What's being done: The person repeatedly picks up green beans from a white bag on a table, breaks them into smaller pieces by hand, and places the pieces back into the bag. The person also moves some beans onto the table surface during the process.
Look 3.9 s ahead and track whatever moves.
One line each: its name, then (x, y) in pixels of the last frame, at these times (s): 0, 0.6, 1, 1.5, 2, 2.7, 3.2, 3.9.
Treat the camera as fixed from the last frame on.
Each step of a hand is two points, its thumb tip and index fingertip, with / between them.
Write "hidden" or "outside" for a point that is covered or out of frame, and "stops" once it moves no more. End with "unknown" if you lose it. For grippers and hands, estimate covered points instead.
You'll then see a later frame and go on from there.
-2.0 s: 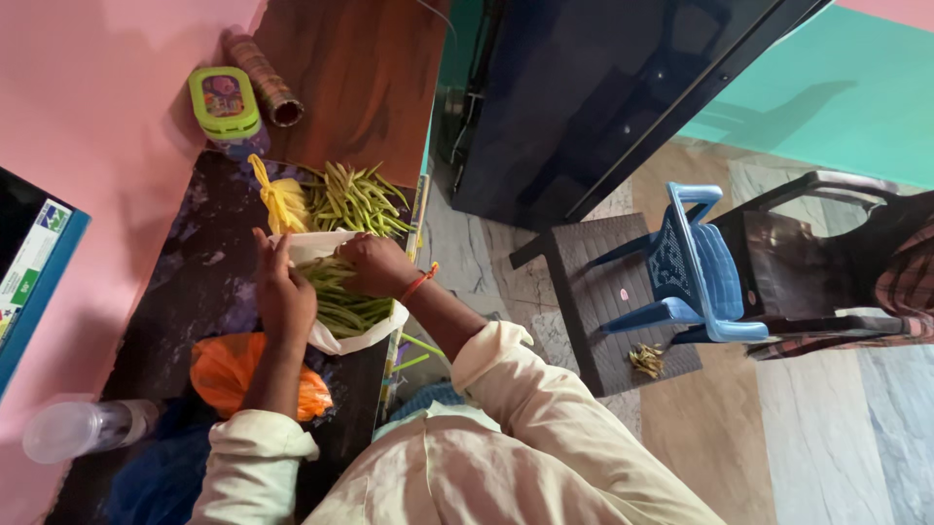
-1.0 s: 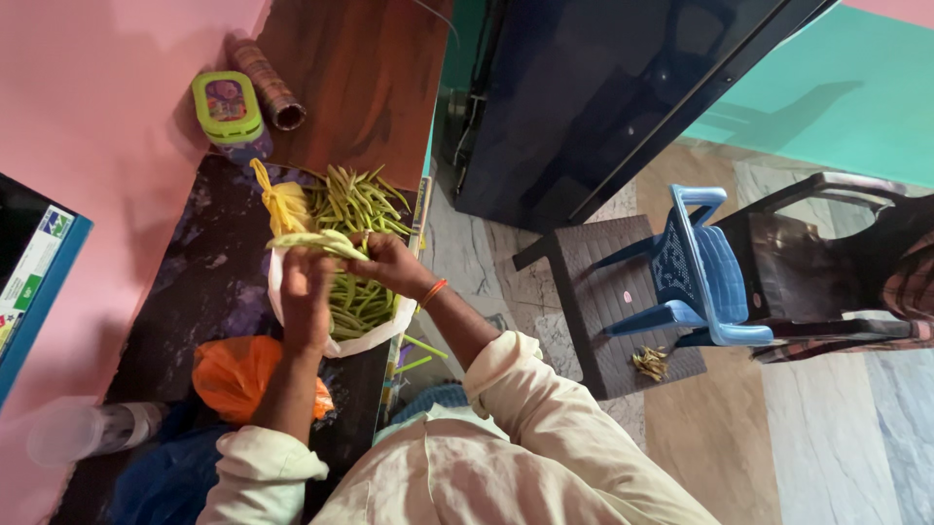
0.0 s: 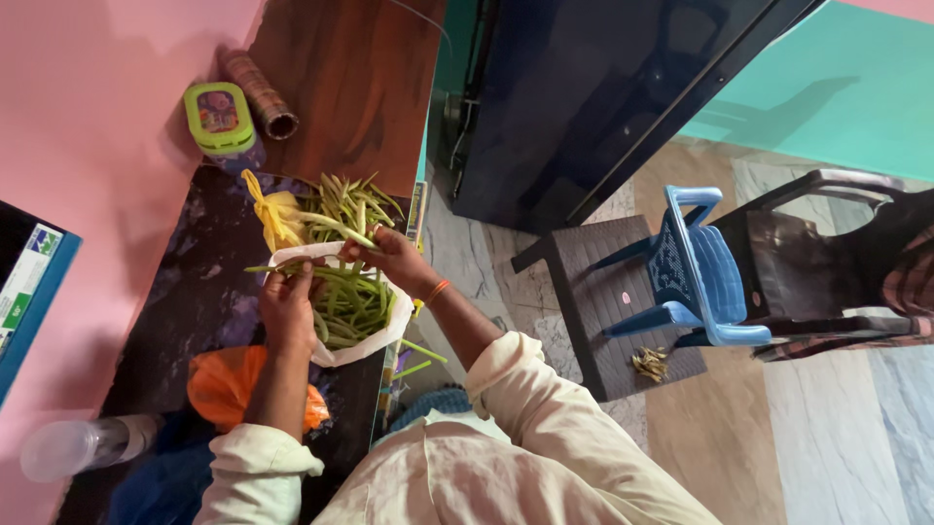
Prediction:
small bunch of green beans: (339, 229) (365, 153) (323, 174) (306, 183) (306, 183) hidden hidden hidden
single green bean: (277, 268) (286, 275) (282, 272) (281, 268) (282, 267) (307, 252) (330, 258) (340, 146)
left hand: (308, 265)/(306, 262) (315, 273)/(316, 269) (310, 272)/(311, 266) (308, 266)/(309, 263) (306, 263)/(306, 258) (319, 263)/(321, 267) (324, 262)/(327, 266) (346, 295)/(336, 278)
right hand: (353, 250)/(347, 248) (364, 177)/(357, 180) (339, 189)/(350, 178) (334, 185)/(342, 184) (331, 184)/(327, 183) (335, 274)/(328, 250) (332, 275)/(330, 260) (348, 174)/(350, 177)

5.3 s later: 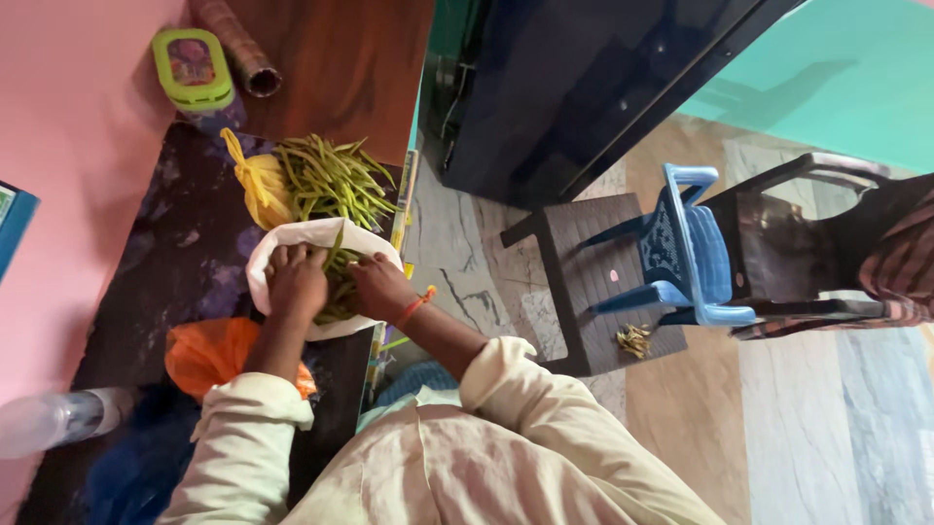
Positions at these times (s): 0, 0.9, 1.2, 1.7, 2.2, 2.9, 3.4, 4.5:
small bunch of green beans: hidden hidden (317, 257) (329, 246) (337, 236) (341, 206) (309, 137) hidden
pair of green beans: hidden hidden hidden (245, 241) (292, 254) (238, 246) (219, 236) (307, 165)
left hand: (317, 269)/(327, 248) (305, 271)/(317, 253) (303, 262)/(301, 240) (261, 251)/(267, 248) (304, 253)/(308, 251) (256, 250)/(253, 244) (239, 243)/(235, 237) (307, 173)/(305, 157)
right hand: (351, 303)/(351, 271) (319, 291)/(315, 268) (328, 282)/(336, 268) (330, 270)/(326, 259) (339, 262)/(329, 252) (338, 206)/(333, 210) (321, 167)/(325, 165) (345, 186)/(345, 191)

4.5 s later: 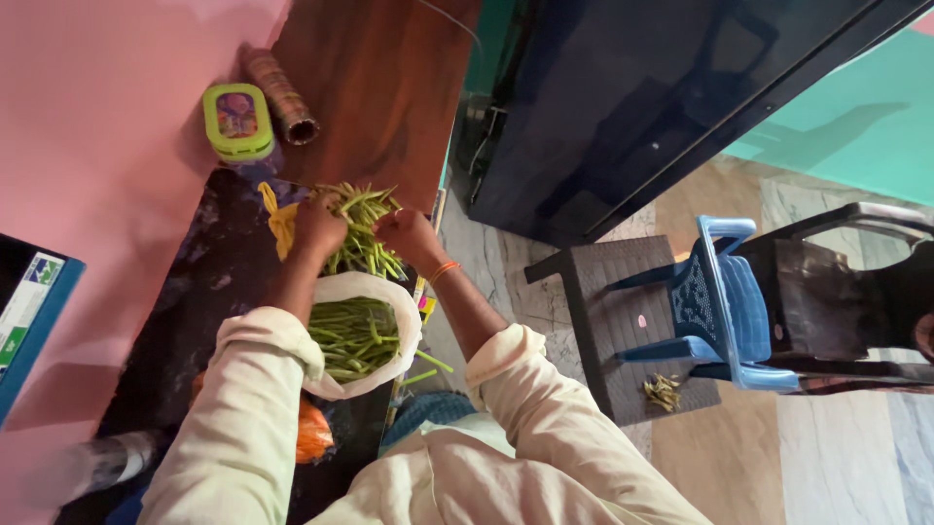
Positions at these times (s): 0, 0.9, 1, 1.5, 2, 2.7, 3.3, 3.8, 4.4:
white plastic bag of beans: (355, 334) (355, 334) (333, 342) (322, 342) (313, 343) (309, 342) (303, 353) (312, 351) (331, 338)
small bunch of green beans: hidden hidden hidden hidden hidden hidden (285, 342) (287, 318) (341, 240)
left hand: (339, 212)/(337, 196) (327, 365)/(328, 354) (337, 388)/(329, 379) (340, 413)/(326, 414) (314, 411)/(305, 411) (293, 404)/(288, 403) (289, 395)/(232, 386) (288, 379)/(263, 368) (336, 278)/(330, 268)
right hand: (375, 228)/(375, 233) (366, 368)/(364, 342) (366, 372)/(357, 341) (345, 350)/(346, 331) (330, 351)/(320, 328) (302, 354)/(297, 328) (312, 350)/(309, 328) (303, 342)/(289, 329) (349, 262)/(347, 267)

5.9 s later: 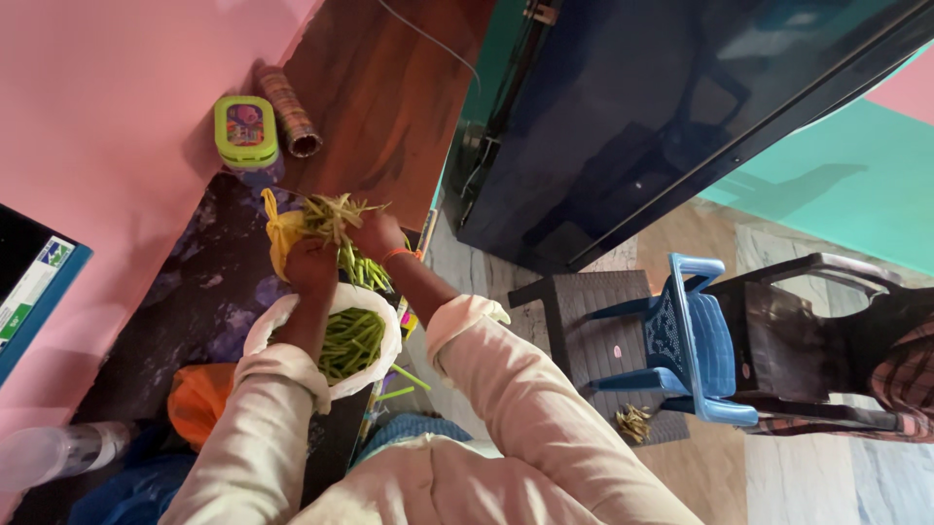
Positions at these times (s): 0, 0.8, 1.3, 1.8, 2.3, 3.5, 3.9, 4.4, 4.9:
white plastic bag of beans: (328, 340) (328, 340) (328, 340) (328, 340) (304, 358) (296, 362) (298, 363) (302, 352) (302, 352)
small bunch of green beans: (331, 216) (322, 219) (323, 227) (314, 242) hidden hidden hidden hidden hidden
small bunch of green beans: hidden hidden hidden hidden hidden hidden (312, 341) (305, 332) (302, 307)
left hand: (334, 244)/(322, 244) (331, 246)/(321, 230) (316, 252)/(311, 239) (303, 349)/(305, 335) (318, 404)/(311, 402) (301, 401)/(294, 397) (303, 401)/(287, 390) (310, 352)/(291, 337) (281, 353)/(273, 354)
right hand: (342, 226)/(352, 224) (336, 211)/(342, 209) (343, 205)/(346, 209) (352, 338)/(346, 337) (361, 370)/(346, 366) (329, 362)/(319, 345) (333, 348)/(325, 328) (314, 351)/(301, 336) (304, 333)/(305, 326)

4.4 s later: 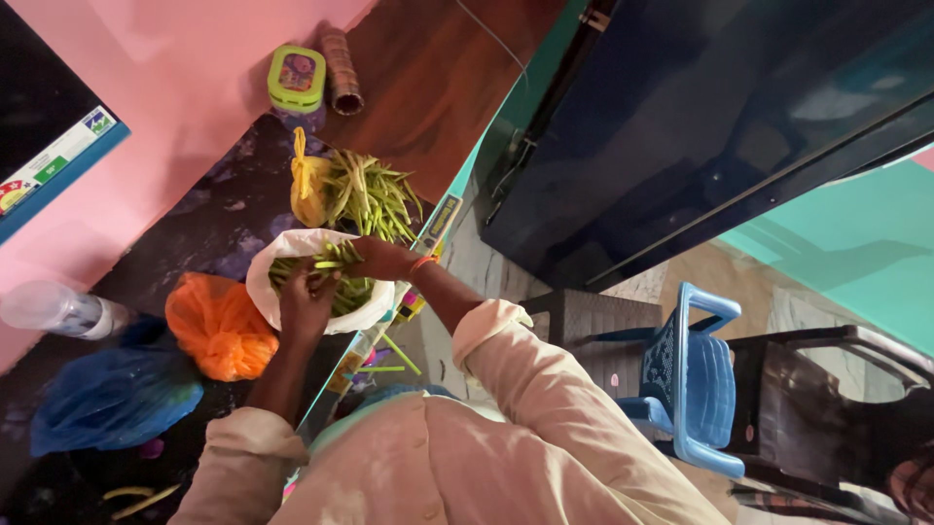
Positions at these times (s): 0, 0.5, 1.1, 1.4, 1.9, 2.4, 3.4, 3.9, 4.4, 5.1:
small bunch of green beans: (337, 257) (340, 232) (396, 177) (391, 164) (359, 150) (359, 153) hidden hidden hidden hidden
left hand: (338, 274)/(323, 258) (311, 270)/(303, 271) (318, 274)/(316, 279) (332, 227)/(326, 227) (357, 172)/(358, 141) (354, 168)/(349, 151) (321, 220)/(322, 211) (293, 288)/(297, 265) (310, 293)/(305, 274) (301, 281)/(287, 255)
right hand: (341, 276)/(331, 261) (337, 255)/(337, 252) (392, 189)/(386, 198) (390, 178)/(391, 188) (359, 176)/(366, 166) (377, 165)/(367, 161) (384, 192)/(373, 187) (327, 292)/(336, 261) (317, 296)/(334, 263) (333, 277)/(336, 260)

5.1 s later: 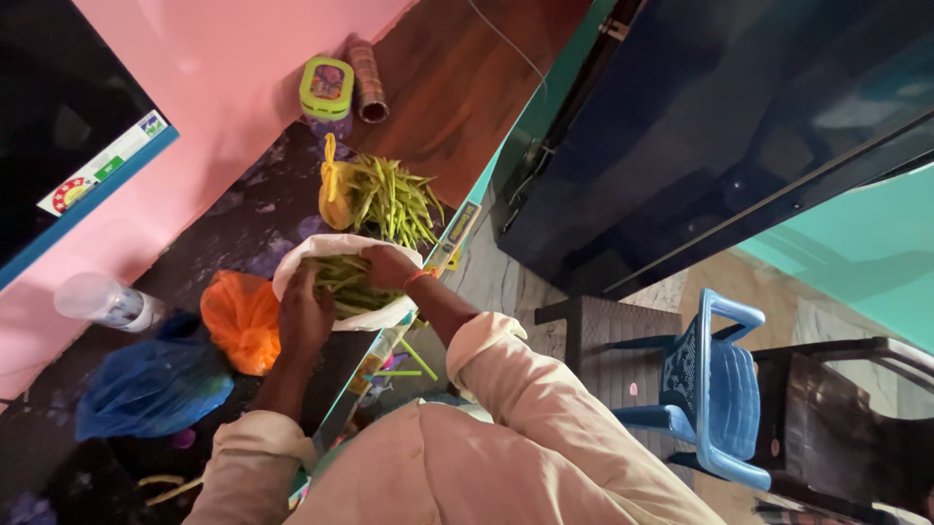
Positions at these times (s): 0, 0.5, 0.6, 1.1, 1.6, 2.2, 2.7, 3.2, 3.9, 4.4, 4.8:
small bunch of green beans: hidden (345, 262) (345, 262) (341, 261) (349, 266) (358, 264) (370, 255) (397, 220) (407, 139) (415, 143) (414, 149)
left hand: (328, 287)/(315, 261) (329, 278)/(317, 257) (328, 278)/(310, 254) (337, 278)/(318, 249) (329, 274)/(326, 262) (335, 270)/(338, 257) (349, 263)/(352, 247) (382, 221)/(385, 204) (398, 149)/(406, 134) (398, 154)/(408, 144) (397, 153)/(400, 130)
right hand: (357, 282)/(360, 265) (356, 273)/(354, 255) (358, 266)/(355, 247) (354, 262)/(352, 260) (367, 279)/(376, 278) (362, 278)/(363, 271) (386, 256)/(373, 252) (409, 240)/(392, 220) (413, 155)/(411, 137) (423, 148)/(416, 140) (421, 156)/(423, 164)

